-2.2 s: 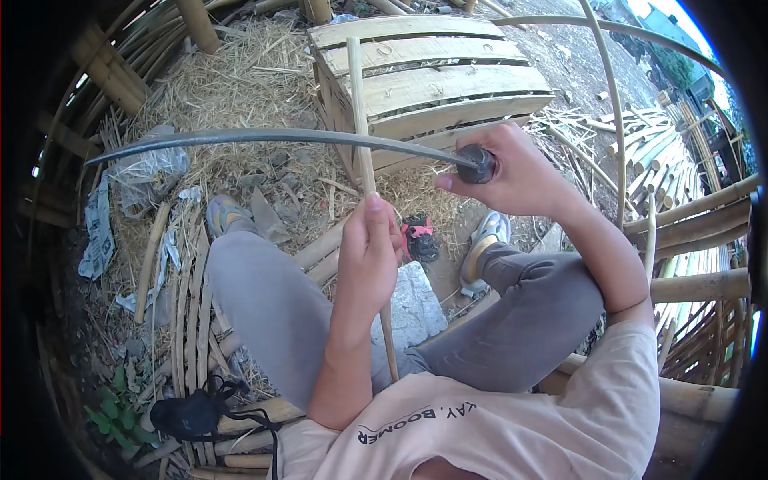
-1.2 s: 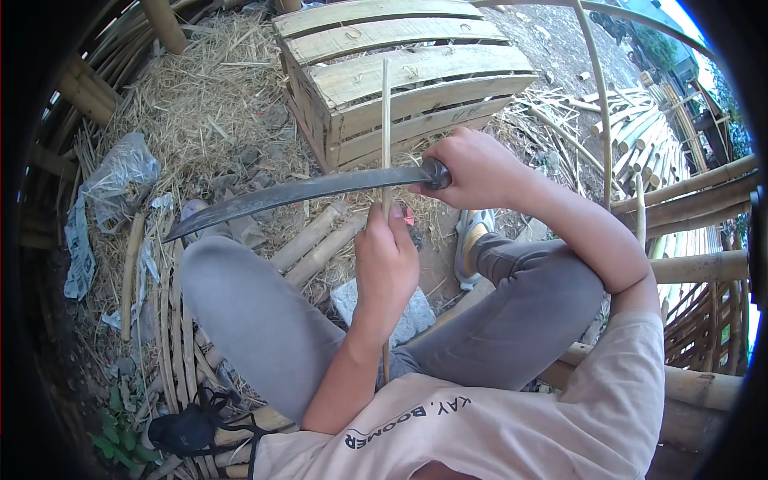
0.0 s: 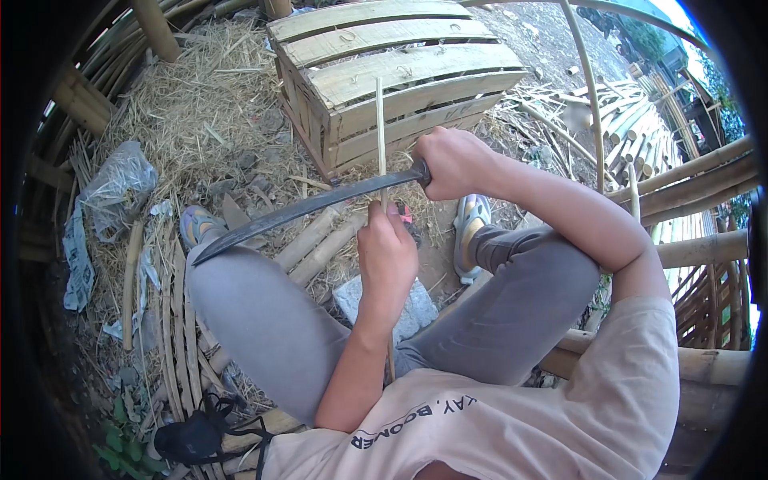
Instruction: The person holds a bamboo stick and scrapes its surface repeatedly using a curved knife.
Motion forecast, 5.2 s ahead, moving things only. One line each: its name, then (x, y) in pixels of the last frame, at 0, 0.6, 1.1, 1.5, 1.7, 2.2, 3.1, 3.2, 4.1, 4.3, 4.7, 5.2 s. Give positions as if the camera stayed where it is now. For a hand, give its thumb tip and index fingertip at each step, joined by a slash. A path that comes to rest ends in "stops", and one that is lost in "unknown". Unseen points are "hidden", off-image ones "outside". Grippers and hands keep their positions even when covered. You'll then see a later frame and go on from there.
thin bamboo stick: (384, 204) (394, 199) (396, 203) (401, 206) (393, 206) (394, 210) (414, 208) (417, 208) (436, 209) (396, 209) (409, 205) (414, 209)
curved knife with dark handle: (317, 202) (333, 201) (348, 155) (355, 163) (367, 129) (356, 131) (348, 173) (354, 171) (476, 9) (517, 9) (439, 20) (341, 130)
left hand: (393, 206)/(393, 213) (404, 205)/(403, 214) (404, 213)/(403, 225) (409, 216)/(408, 228) (402, 214)/(400, 225) (412, 215)/(404, 226) (431, 218)/(423, 224) (427, 219)/(423, 225) (437, 232)/(435, 239) (406, 228)/(405, 232) (413, 221)/(413, 223) (427, 223)/(424, 231)
right hand: (435, 180)/(437, 172) (453, 169)/(450, 156) (466, 151)/(466, 138) (476, 143)/(474, 130) (485, 126)/(484, 114) (480, 135)/(475, 125) (470, 149)/(466, 137) (474, 144)/(471, 131) (532, 68)/(537, 61) (525, 81)/(536, 86) (473, 97)/(501, 109) (478, 132)/(491, 123)

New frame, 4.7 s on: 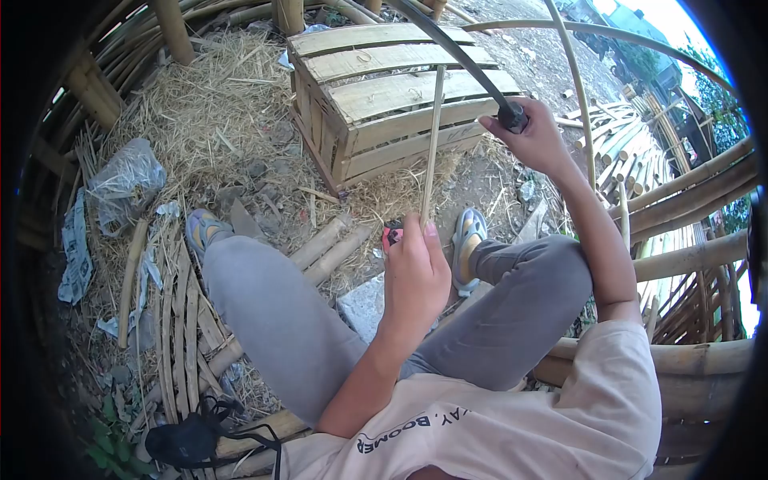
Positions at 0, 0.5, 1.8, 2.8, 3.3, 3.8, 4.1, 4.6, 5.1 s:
thin bamboo stick: (426, 210) (430, 214) (438, 217) (450, 215) (415, 211) (436, 221) (443, 221) (418, 209) (416, 219)
curved knife with dark handle: (456, 52) (365, 142) (425, 105) (527, 55) (399, 122) (402, 205) (420, 136) (489, 66) (377, 160)
left hand: (431, 223)/(428, 227) (442, 225)/(437, 234) (456, 238)/(443, 244) (463, 247)/(448, 251) (438, 231)/(425, 238) (453, 242)/(435, 239) (461, 247)/(443, 244) (439, 236)/(425, 242) (438, 227)/(426, 235)
right hand: (481, 120)/(504, 131) (485, 150)/(495, 143) (530, 136)/(533, 125) (570, 107)/(571, 101) (535, 147)/(533, 137) (520, 172)/(519, 157) (539, 145)/(540, 133) (529, 130)/(544, 137) (478, 175)/(505, 171)

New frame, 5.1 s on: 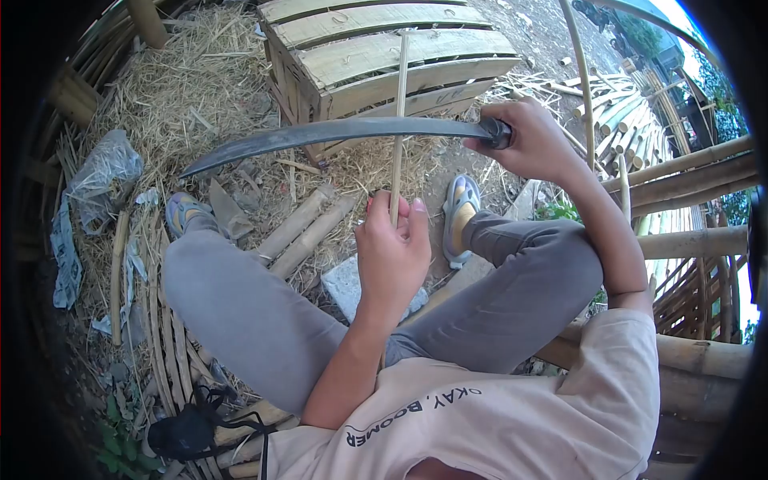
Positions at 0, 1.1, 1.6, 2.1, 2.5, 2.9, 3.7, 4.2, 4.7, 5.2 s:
thin bamboo stick: (395, 194) (404, 199) (425, 196) (429, 195) (464, 205) (455, 197) (455, 210) (384, 185) (399, 193) (403, 198)
curved knife with dark handle: (348, 128) (359, 151) (484, 33) (473, 44) (493, 49) (471, 40) (529, 87) (342, 72) (323, 159) (337, 155)
left hand: (420, 203)/(407, 213) (428, 208)/(416, 220) (446, 217)/(435, 230) (438, 211)/(444, 210) (452, 204)/(466, 241) (440, 193)/(454, 234) (429, 234)/(457, 277) (374, 190)/(398, 226) (413, 195)/(422, 218) (416, 208)/(416, 211)
right hand: (468, 142)/(500, 139) (484, 140)/(481, 125) (494, 90)/(512, 103) (474, 104)/(495, 117) (485, 100)/(493, 105) (480, 106)/(499, 119) (507, 101)/(521, 121) (464, 148)/(485, 142) (464, 147)/(453, 132) (472, 141)/(461, 126)

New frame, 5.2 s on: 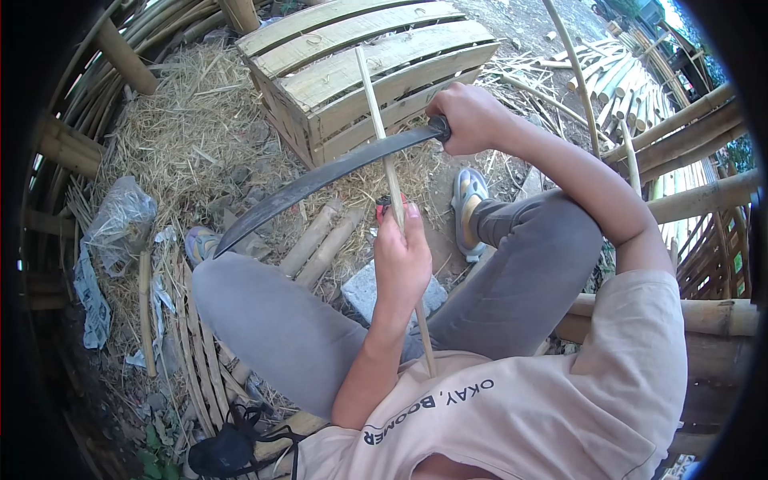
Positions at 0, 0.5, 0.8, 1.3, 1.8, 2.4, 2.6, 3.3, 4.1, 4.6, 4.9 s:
thin bamboo stick: (397, 202) (398, 195) (384, 195) (387, 200) (393, 211) (382, 197) (375, 201) (371, 173) (360, 208) (374, 212) (374, 212)
curved knife with dark handle: (330, 172) (373, 32) (320, 187) (322, 210) (335, 134) (311, 208) (311, 215) (331, 229) (313, 159) (311, 200) (310, 204)
left hand: (410, 210)/(413, 213) (412, 215)/(419, 223) (398, 199)/(401, 211) (399, 204)/(400, 213) (411, 213)/(411, 222) (393, 198)/(395, 201) (382, 191)/(384, 191) (390, 200)/(386, 190) (384, 211)/(389, 226) (398, 207)/(394, 227) (400, 210)/(398, 230)
right hand: (455, 135)/(443, 123) (463, 91)/(473, 90) (434, 152)/(449, 139) (449, 154)/(437, 140) (451, 137)/(450, 130) (434, 172)/(433, 164) (440, 178)/(436, 169) (447, 160)/(442, 144) (443, 139)/(438, 132) (420, 170)/(425, 154) (413, 178)/(421, 155)

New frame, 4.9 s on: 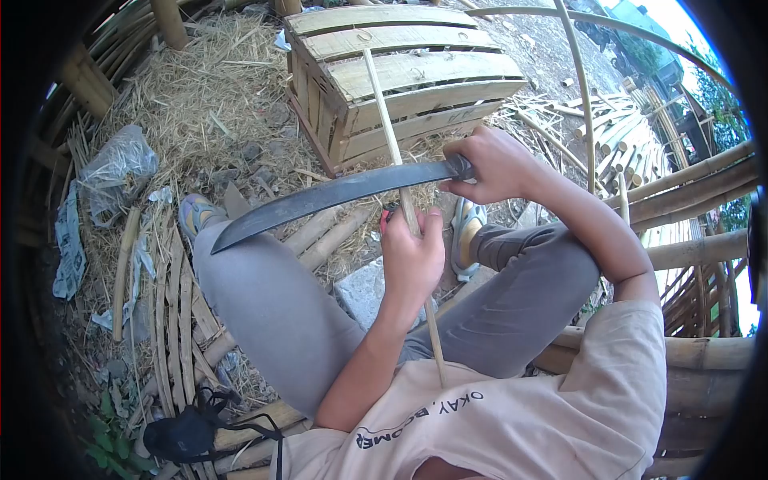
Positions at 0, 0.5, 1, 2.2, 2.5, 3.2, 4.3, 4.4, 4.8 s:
thin bamboo stick: (408, 208) (423, 206) (430, 203) (417, 209) (432, 214) (410, 212) stops
curved knife with dark handle: (343, 188) (341, 214) (364, 125) (345, 218) (359, 141) (354, 146) (338, 194) stops
left hand: (434, 210)/(426, 230) (453, 215)/(441, 230) (454, 234)/(448, 233) (436, 209)/(427, 213) (455, 233)/(444, 225) (433, 210)/(424, 222) (432, 209)/(416, 215) (428, 207)/(416, 217) (432, 200)/(421, 210)
right hand: (449, 184)/(459, 165) (470, 177)/(466, 163) (495, 138)/(492, 126) (469, 181)/(465, 169) (479, 151)/(478, 138) (440, 179)/(446, 157) (434, 200)/(448, 190) (431, 201)/(449, 191) (448, 189)/(444, 180)

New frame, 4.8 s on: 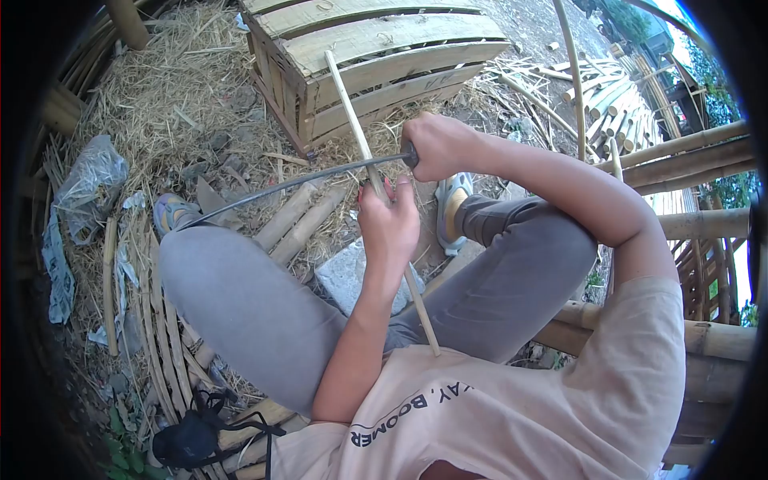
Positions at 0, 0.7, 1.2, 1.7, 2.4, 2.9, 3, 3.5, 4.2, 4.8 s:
thin bamboo stick: (378, 187) (380, 192) (381, 192) (383, 191) (396, 190) (387, 195) stops
curved knife with dark handle: (302, 179) (309, 144) (327, 88) (293, 174) (313, 154) (326, 120) (312, 149) (299, 175) (304, 177) (314, 138)
left hand: (405, 179)/(394, 189) (405, 183)/(394, 199) (404, 179)/(394, 197) (411, 184)/(396, 198) (417, 182)/(407, 195) (412, 190)/(400, 203) (411, 190)/(400, 205) (407, 182)/(402, 193) (404, 189)/(396, 199) (407, 188)/(398, 201)
right hand: (423, 164)/(420, 153) (419, 125)/(421, 114) (429, 108)/(429, 104) (414, 159)/(415, 154) (431, 137)/(433, 127) (437, 145)/(439, 137) (433, 160)/(436, 151) (422, 161)/(430, 150) (427, 157)/(425, 149) (427, 124)/(429, 110)

